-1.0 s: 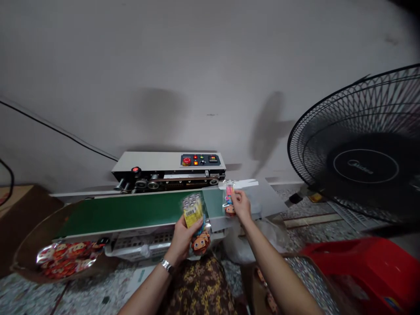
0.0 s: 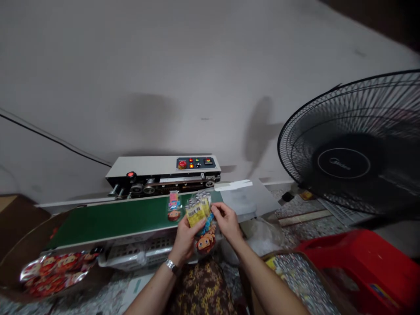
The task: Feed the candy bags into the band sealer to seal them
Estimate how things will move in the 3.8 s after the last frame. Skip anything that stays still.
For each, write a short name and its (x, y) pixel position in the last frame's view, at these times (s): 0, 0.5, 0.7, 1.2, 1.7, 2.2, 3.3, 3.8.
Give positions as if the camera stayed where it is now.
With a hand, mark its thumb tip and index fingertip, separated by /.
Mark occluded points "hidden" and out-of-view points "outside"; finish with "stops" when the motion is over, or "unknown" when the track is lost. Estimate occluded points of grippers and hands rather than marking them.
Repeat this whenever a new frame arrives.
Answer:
stack of yellow cartoon candy bags: (201, 225) (191, 225) (187, 227) (190, 225) (194, 225) (189, 227) stops
yellow and blue candy bag: hidden (221, 201) (223, 202) (206, 203) (157, 209) (157, 209) hidden hidden
yellow and blue candy bag: hidden hidden hidden hidden (210, 206) (220, 199) (133, 214) (133, 214)
left hand: (205, 222)/(201, 212) (195, 221)/(191, 214) (190, 224)/(186, 215) (191, 221)/(188, 213) (196, 221)/(193, 213) (192, 223)/(190, 216) stops
right hand: (214, 211)/(210, 210) (228, 194)/(225, 195) (228, 192)/(226, 194) (212, 194)/(212, 189) (217, 197)/(214, 197) (225, 190)/(224, 193) (222, 195)/(219, 197) (221, 190)/(220, 191)

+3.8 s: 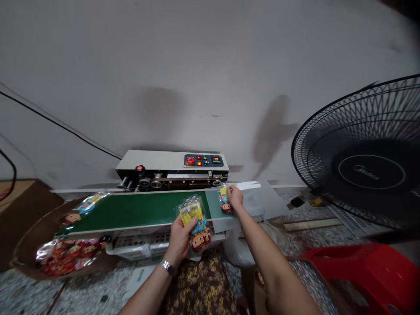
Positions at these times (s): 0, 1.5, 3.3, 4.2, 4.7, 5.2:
yellow and blue candy bag: (224, 199) (72, 212) hidden hidden hidden hidden
yellow and blue candy bag: hidden (232, 201) (72, 209) hidden hidden hidden
yellow and blue candy bag: hidden hidden hidden (208, 213) (217, 210) (225, 197)
left hand: (198, 219)/(195, 212) (195, 216)/(193, 210) (198, 214)/(195, 210) (200, 207)/(199, 202) (199, 207)/(198, 205) (196, 211)/(196, 210)
right hand: (228, 188)/(227, 189) (238, 189)/(236, 191) unknown

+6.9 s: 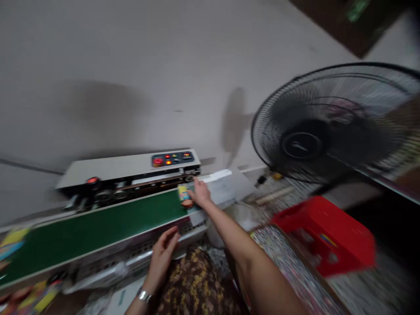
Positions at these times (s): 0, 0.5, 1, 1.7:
yellow and blue candy bag: (186, 195) (149, 217) hidden hidden
right hand: (189, 192)/(193, 179) (263, 304)/(256, 291) (297, 289)/(292, 283) (268, 253)/(272, 245)

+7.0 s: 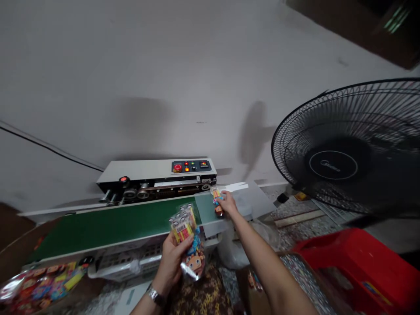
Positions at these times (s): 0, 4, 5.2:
stack of orange and blue candy bags: (188, 240) outside (184, 271)
right hand: (218, 199)/(222, 193) outside/(142, 308) (198, 238)/(195, 234)

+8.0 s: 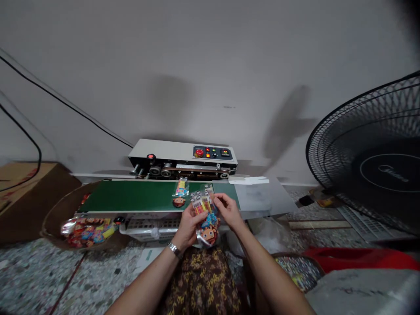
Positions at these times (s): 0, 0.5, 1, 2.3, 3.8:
stack of orange and blue candy bags: (205, 216) (207, 214) (204, 218) (170, 219) (206, 209)
orange and blue candy bag: hidden (218, 198) (238, 192) (153, 191) hidden
orange and blue candy bag: hidden hidden hidden (176, 213) (195, 187)
left hand: (208, 213)/(204, 203) (211, 210)/(208, 202) (208, 212)/(205, 206) (169, 214)/(169, 207) (209, 203)/(205, 198)
right hand: (215, 200)/(212, 199) (221, 199)/(217, 196) (244, 186)/(243, 186) (181, 203)/(180, 203) (216, 197)/(212, 196)

